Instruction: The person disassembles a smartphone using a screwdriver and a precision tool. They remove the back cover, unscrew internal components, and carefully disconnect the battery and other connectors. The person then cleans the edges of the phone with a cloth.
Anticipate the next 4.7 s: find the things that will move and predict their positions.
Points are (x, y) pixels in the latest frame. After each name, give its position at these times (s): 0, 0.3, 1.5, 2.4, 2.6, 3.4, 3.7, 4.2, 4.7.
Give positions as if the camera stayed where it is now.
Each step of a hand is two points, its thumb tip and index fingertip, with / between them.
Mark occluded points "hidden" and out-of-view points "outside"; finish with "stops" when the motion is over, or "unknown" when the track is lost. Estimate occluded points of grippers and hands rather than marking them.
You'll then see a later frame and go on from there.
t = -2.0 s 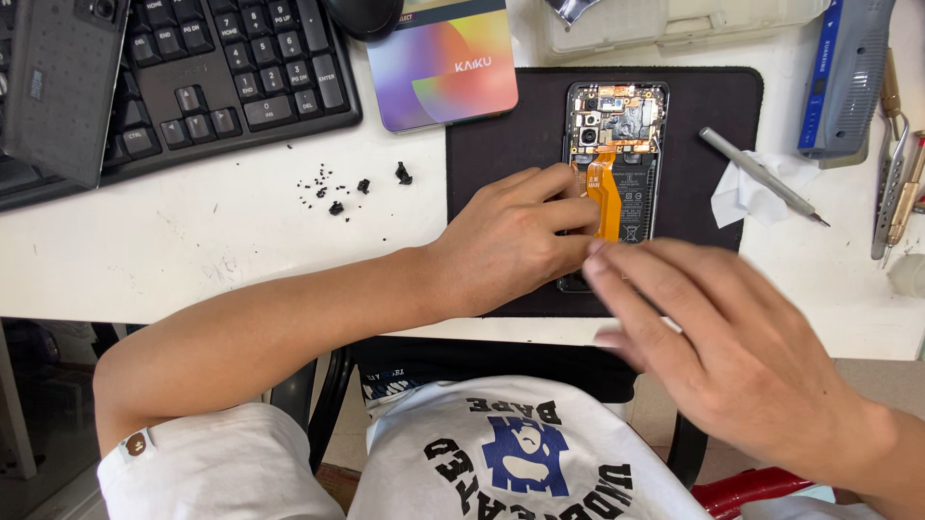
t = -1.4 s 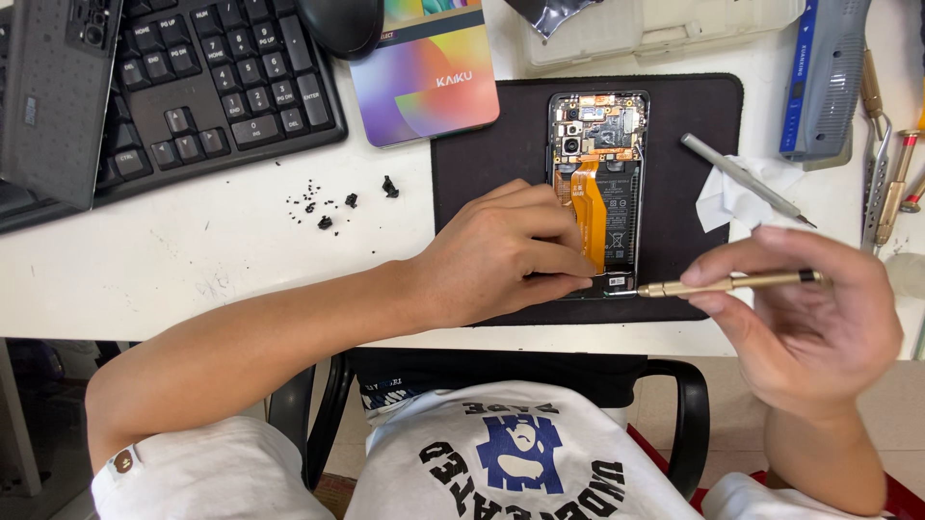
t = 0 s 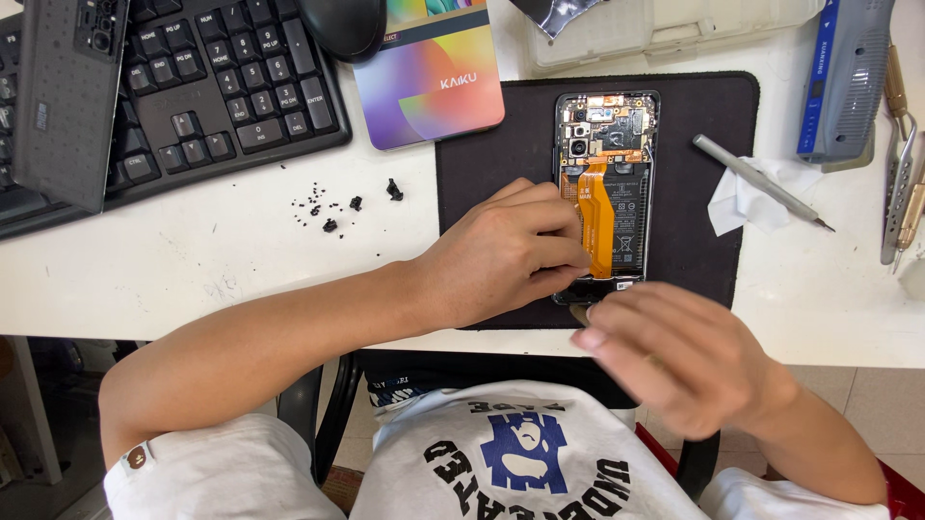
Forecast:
gold precision screwdriver: (614, 337) (580, 326) hidden (714, 257) (749, 244) (766, 248) (766, 258) stops
black speaker module with white wire: (598, 290) (598, 290) (598, 290) (598, 290) (598, 290) (598, 290) (598, 290) (616, 276) (616, 282)
left hand: (572, 284)/(577, 271) (568, 283)/(575, 267) (571, 282)/(575, 264) (596, 268)/(602, 256) (606, 121)/(615, 106) unknown
right hand: (586, 344)/(591, 325) (576, 352)/(575, 331) (589, 342)/(572, 282) (694, 260)/(765, 202) (729, 247)/(816, 196) (745, 251)/(852, 208) (752, 261)/(860, 213) (745, 265)/(861, 219) (740, 259)/(862, 221)

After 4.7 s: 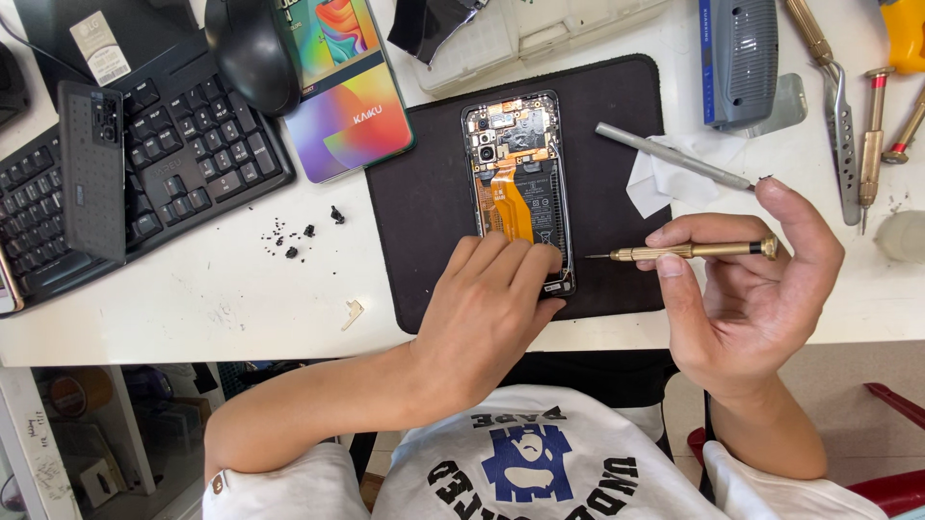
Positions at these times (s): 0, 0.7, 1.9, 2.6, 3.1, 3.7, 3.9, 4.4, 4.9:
gold precision screwdriver: (685, 251) (664, 250) (665, 261) (647, 256) (634, 236) (619, 252) (604, 253) (564, 255) (516, 257)
black speaker module with white wire: (555, 286) (539, 288) (521, 271) (487, 253) (468, 241) (474, 242) (450, 224) stops
left hand: (554, 307)/(553, 269) (534, 313)/(541, 253) (513, 286)/(500, 258) (459, 247)/(451, 218) (459, 245)/(431, 201) (495, 295)/(471, 249) (517, 304)/(482, 257) (538, 312)/(504, 248) (538, 313)/(509, 247)
right hand: (670, 250)/(765, 197) (664, 258)/(754, 198) (679, 252)/(742, 185) (656, 244)/(702, 182) (638, 242)/(659, 173) (622, 247)/(630, 181) (623, 237)/(630, 167) (549, 190)/(552, 174) (537, 181)/(529, 158)

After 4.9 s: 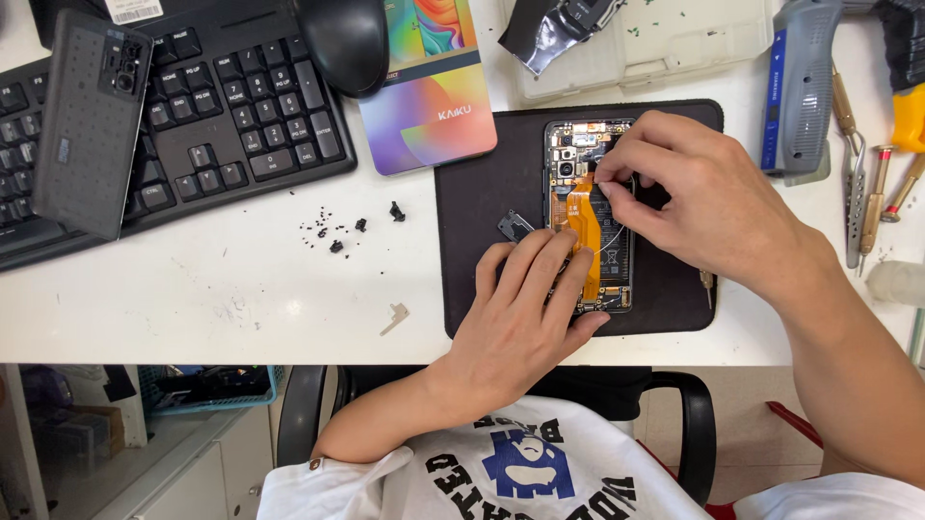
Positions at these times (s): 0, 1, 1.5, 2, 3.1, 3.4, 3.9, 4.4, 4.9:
opened smartphone with orange flex cable: (590, 217) (593, 218) (591, 217) (560, 255) (550, 263) stops
left hand: (599, 318)/(581, 252) (601, 322)/(581, 260) (660, 304)/(588, 213) (518, 318)/(554, 212) (508, 312)/(551, 214) (509, 315)/(552, 212) (512, 317)/(552, 212) (519, 326)/(558, 220) (594, 400)/(607, 372)
right hand: (612, 192)/(608, 169) (612, 191)/(609, 174) (643, 163)/(639, 143) (650, 261)/(655, 241) (605, 281)/(602, 259) (606, 284)/(600, 260) (603, 285)/(606, 266) (620, 292)/(619, 272) (609, 380)/(619, 381)

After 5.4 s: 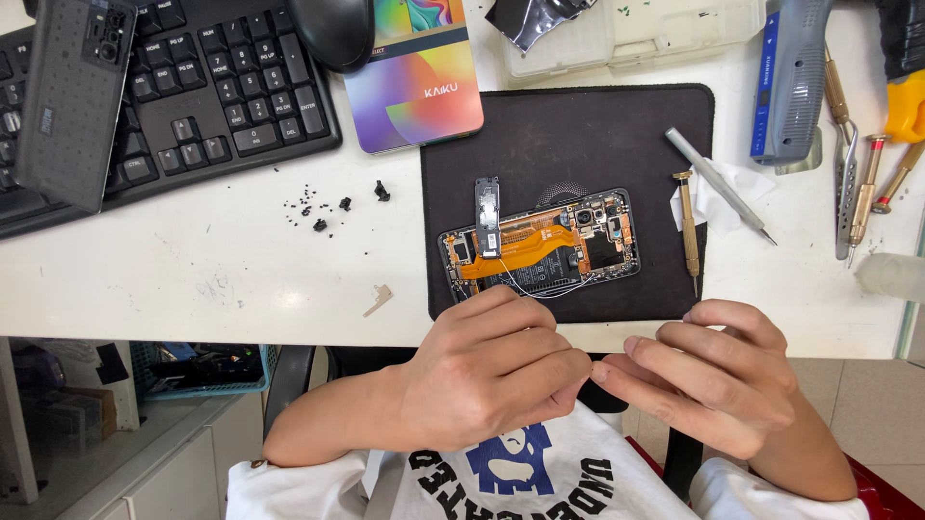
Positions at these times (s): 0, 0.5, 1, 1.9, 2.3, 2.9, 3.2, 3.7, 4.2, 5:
left hand: (575, 383)/(578, 362) (324, 232)/(308, 233) (550, 309)/(556, 210) (551, 302)/(562, 194) (554, 303)/(561, 196) (552, 304)/(559, 195) (552, 304)/(560, 196) (554, 304)/(559, 195) (555, 305)/(559, 194) (490, 338)/(489, 229)
right hand: (605, 370)/(601, 372) (661, 305)/(661, 297) (599, 277)/(598, 256) (593, 273)/(599, 256) (595, 275)/(598, 258) (593, 277)/(599, 260) (610, 247)/(611, 222) (589, 240)/(589, 219) (587, 244)/(594, 227) (614, 250)/(609, 226)

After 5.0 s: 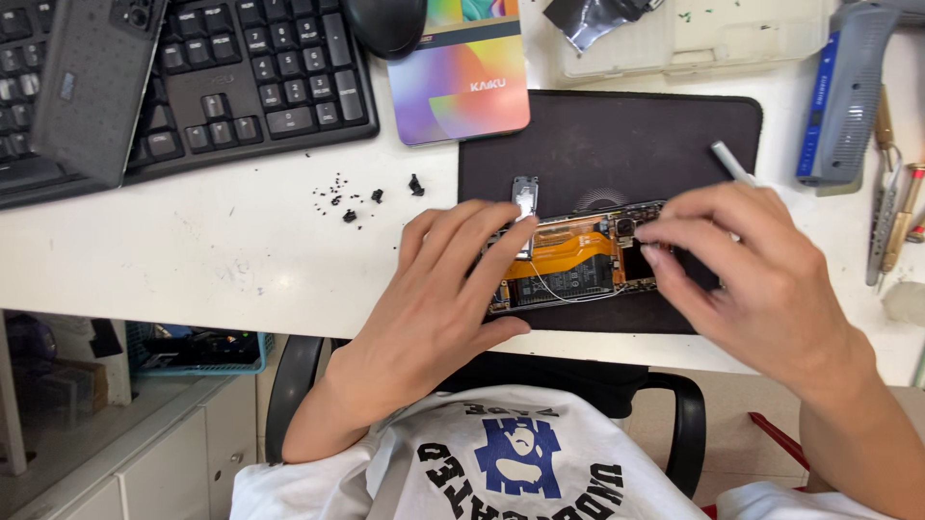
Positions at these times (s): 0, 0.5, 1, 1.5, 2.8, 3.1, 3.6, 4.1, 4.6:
left hand: (518, 335)/(531, 224) (503, 329)/(492, 225) (506, 331)/(487, 225) (505, 328)/(488, 227) (502, 333)/(490, 222) stops
right hand: (652, 253)/(651, 228) (590, 275)/(588, 250) (563, 278)/(563, 260) (519, 298)/(523, 287) (517, 317)/(511, 312) (516, 318)/(516, 313) (520, 314)/(514, 303) (520, 323)/(504, 296) (517, 337)/(507, 313)

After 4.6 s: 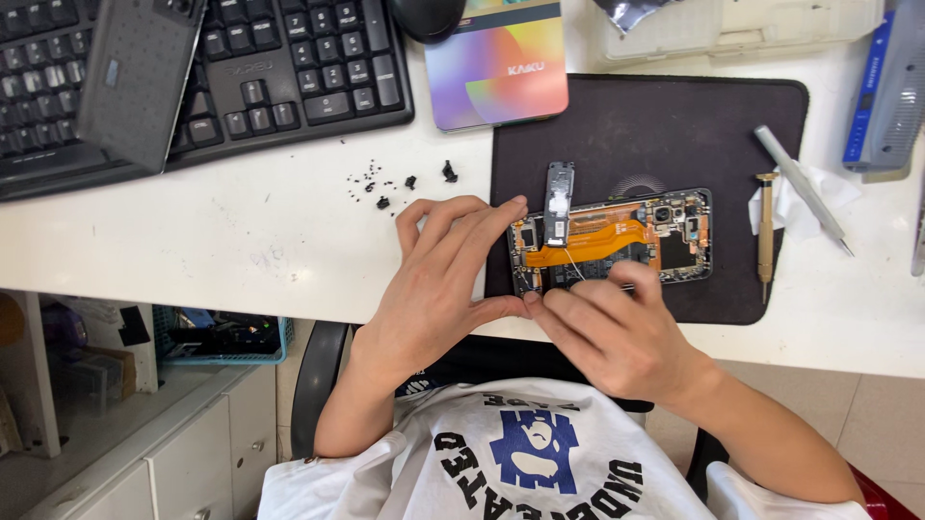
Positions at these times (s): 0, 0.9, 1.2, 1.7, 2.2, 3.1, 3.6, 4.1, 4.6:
opened smartphone with orange flex cable: (610, 243) (604, 241) (626, 242) stops
black speaker module with white wire: (558, 204) (558, 204) (558, 204) (552, 216) (533, 246) (615, 255) (659, 269) (610, 140) (603, 136)
left hand: (525, 319)/(515, 205) (646, 292)/(693, 180) (570, 294)/(644, 163) (553, 265)/(586, 190) (533, 303)/(571, 205) (598, 299)/(683, 194) (639, 311)/(735, 203) (597, 199)/(665, 86) (589, 196)/(648, 86)
right hand: (543, 325)/(535, 300) (751, 211)/(800, 168) (745, 236)/(798, 193) (709, 253)/(744, 198) (708, 256)/(743, 199) (709, 257)/(744, 201) (715, 255)/(747, 210) stops

